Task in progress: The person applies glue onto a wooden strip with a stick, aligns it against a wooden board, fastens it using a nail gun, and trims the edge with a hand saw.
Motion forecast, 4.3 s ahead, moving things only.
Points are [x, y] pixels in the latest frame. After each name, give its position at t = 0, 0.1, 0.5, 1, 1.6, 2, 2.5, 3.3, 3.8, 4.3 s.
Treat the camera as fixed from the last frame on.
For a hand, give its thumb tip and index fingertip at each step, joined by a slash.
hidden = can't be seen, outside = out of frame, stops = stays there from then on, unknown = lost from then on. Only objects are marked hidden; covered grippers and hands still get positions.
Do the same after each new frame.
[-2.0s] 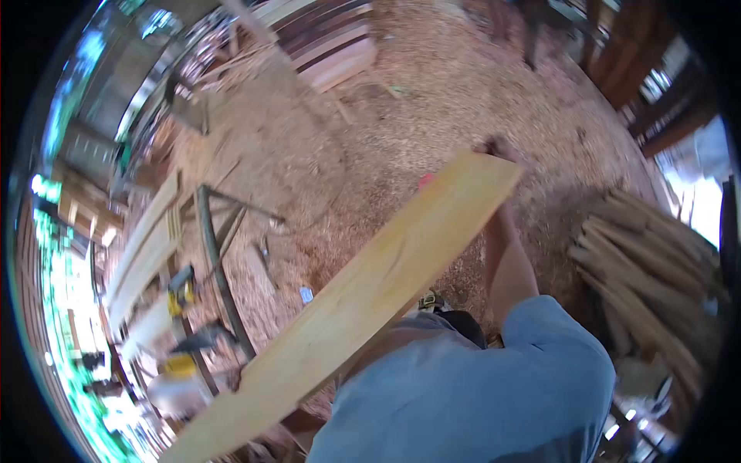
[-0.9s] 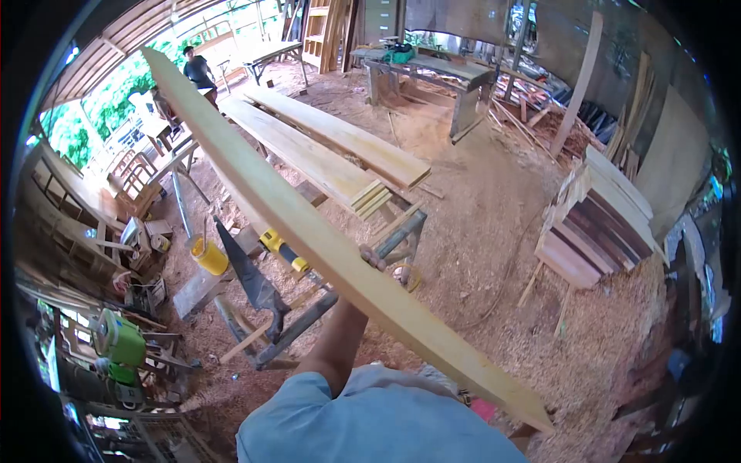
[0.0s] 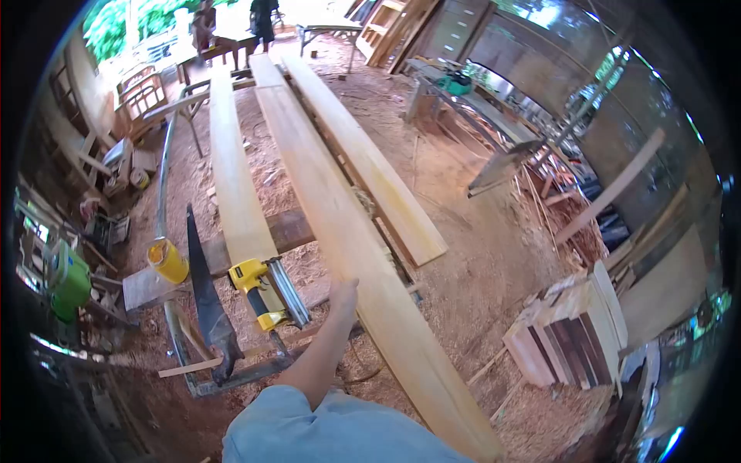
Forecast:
long pale wooden plank: [347, 237] [344, 222] [325, 189] [316, 164] [313, 158] [317, 162] [321, 173] [314, 158] stops
long wooden plank with a notched end: [368, 156] [368, 156] [368, 156] [368, 156] [368, 156] [368, 156] [368, 156] [360, 155] [366, 156] [377, 183]
left hand: [358, 273]/[353, 268] [356, 261]/[347, 254] [358, 282]/[347, 270] [380, 304]/[378, 302] [363, 277]/[358, 288] [362, 273]/[360, 285] [365, 283]/[352, 270] [407, 281]/[394, 273] [453, 267]/[429, 267] [434, 287]/[428, 290]

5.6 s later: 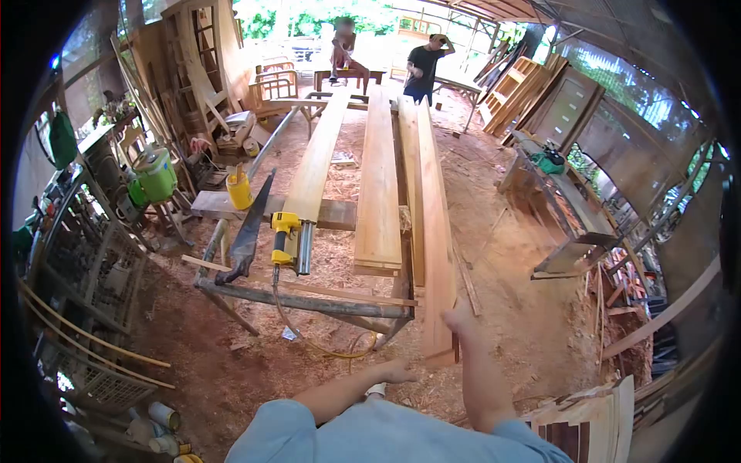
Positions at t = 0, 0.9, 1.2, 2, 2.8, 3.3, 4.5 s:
long wooden plank with a notched end: [435, 220] [426, 335] [418, 387] [238, 352] [164, 351] [162, 354] [191, 213]
left hand: [418, 375]/[409, 368] [411, 385]/[430, 396] [408, 422]/[420, 437] [287, 421]/[298, 438] [206, 384]/[214, 395] [176, 369]/[195, 379] [173, 309]/[182, 320]
right hand: [443, 309]/[446, 298] outside outside outside unknown

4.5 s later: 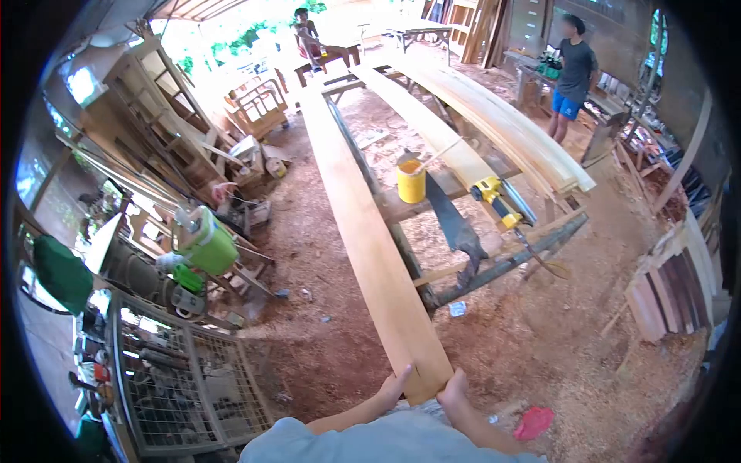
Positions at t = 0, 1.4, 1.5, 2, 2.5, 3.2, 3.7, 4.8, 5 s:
long wooden plank with a notched end: [365, 237] [348, 177] [348, 181] [350, 186] [366, 205] [363, 196] [355, 195] [346, 200] [340, 197]
left hand: [409, 358]/[411, 363] [368, 242]/[372, 256] [366, 243]/[369, 257] [362, 253]/[361, 267] [367, 292]/[378, 299] [434, 313]/[420, 310] [374, 285]/[367, 281] [380, 355]/[385, 340] [337, 354]/[337, 360]
right hand: [457, 360]/[445, 357] [477, 294]/[470, 304] [466, 284]/[464, 292] [470, 291]/[477, 281] [480, 285]/[483, 283] [465, 263]/[463, 267] [456, 291]/[453, 294] [410, 326]/[432, 307] [406, 326]/[437, 302]

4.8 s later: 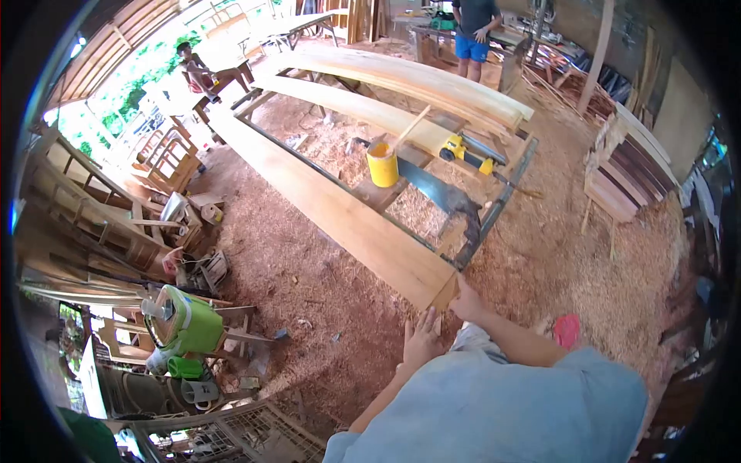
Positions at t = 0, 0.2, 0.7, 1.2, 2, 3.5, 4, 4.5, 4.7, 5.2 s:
thin wooden glue stick: [409, 130] [409, 130] [409, 130] [409, 130] [409, 130] [399, 146] [392, 132] [400, 137] [415, 147] [426, 175]
left hand: [438, 339]/[433, 323] [385, 362]/[386, 367] [370, 403]/[371, 402] [362, 354]/[364, 356] [372, 225]/[368, 225] [388, 179]/[380, 176] [391, 179]/[389, 168] [391, 179]/[392, 181] [389, 180]/[381, 176] [390, 180]/[380, 181]
right hand: [452, 298]/[459, 272] [448, 300]/[463, 264] [421, 354]/[420, 347] [443, 259]/[449, 250] [453, 279]/[465, 262] [407, 141]/[413, 141] [404, 122]/[399, 97] [412, 129]/[420, 128] [432, 144]/[441, 144] [440, 188]/[449, 187]

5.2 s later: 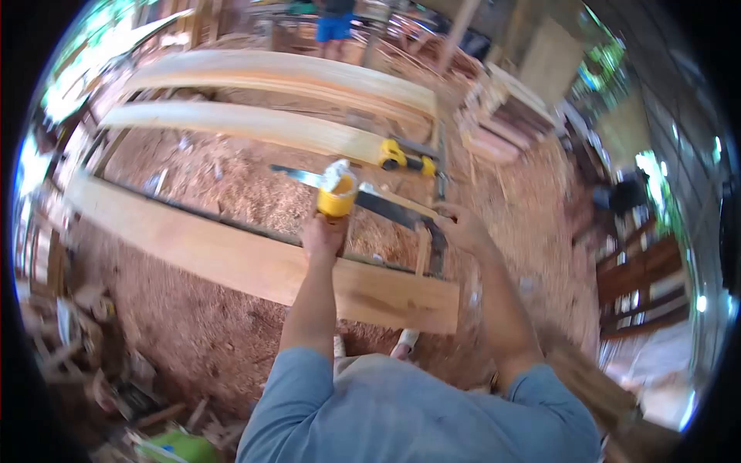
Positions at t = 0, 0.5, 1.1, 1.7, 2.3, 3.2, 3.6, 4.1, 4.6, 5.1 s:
thin wooden glue stick: [411, 206] [479, 348] [488, 334] [448, 321] [447, 317] [452, 323] [451, 324] [453, 322] [447, 320] [446, 318]
left hand: [341, 214]/[324, 217] [350, 235]/[344, 234] [440, 261]/[424, 252] [363, 250]/[341, 246] [359, 242]/[337, 242] [347, 240]/[326, 238] [362, 243]/[337, 241] stops
right hand: [437, 219]/[437, 212] [474, 368]/[474, 363] [483, 356]/[485, 344] [450, 344]/[442, 334] [447, 340]/[444, 327] [450, 347]/[448, 334] [451, 345]/[445, 339] [451, 347]/[447, 337] [443, 349]/[446, 335] [442, 346]/[443, 332]

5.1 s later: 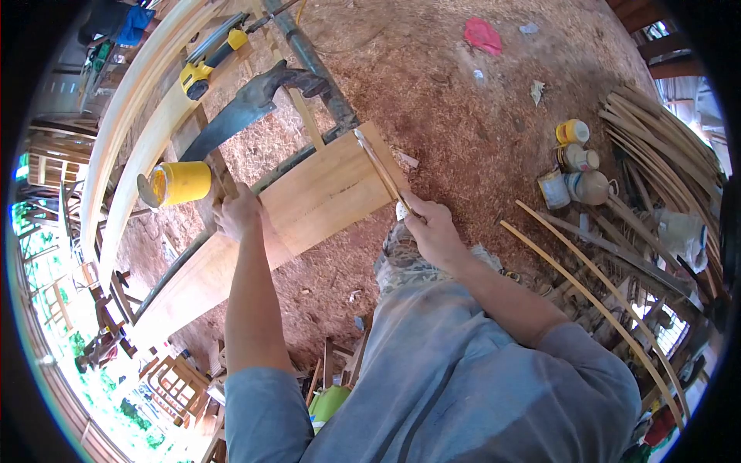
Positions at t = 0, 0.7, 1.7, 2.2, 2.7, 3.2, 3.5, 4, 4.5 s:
long wooden plank with a notched end: [264, 228] [264, 228] [264, 228] [264, 228] [264, 228] [274, 236] [284, 239] [254, 236] [254, 236]
thin wooden glue stick: [386, 177] [379, 174] [386, 180] [389, 185] [418, 174] [469, 181] [481, 184] [428, 202] [405, 206]
left hand: [241, 180]/[231, 194] [241, 180]/[232, 194] [242, 181]/[232, 194] [242, 180]/[230, 194] [244, 173]/[230, 185] [370, 174]/[355, 138] [371, 194]/[368, 150] [291, 188]/[265, 181] [227, 219]/[213, 229]
right hand: [407, 215]/[402, 190] [404, 212]/[401, 189] [410, 221]/[409, 197] [411, 227]/[408, 202] [436, 203]/[426, 178] [485, 217]/[478, 194] [495, 224]/[488, 199] [449, 233]/[438, 204] [422, 235]/[415, 215]

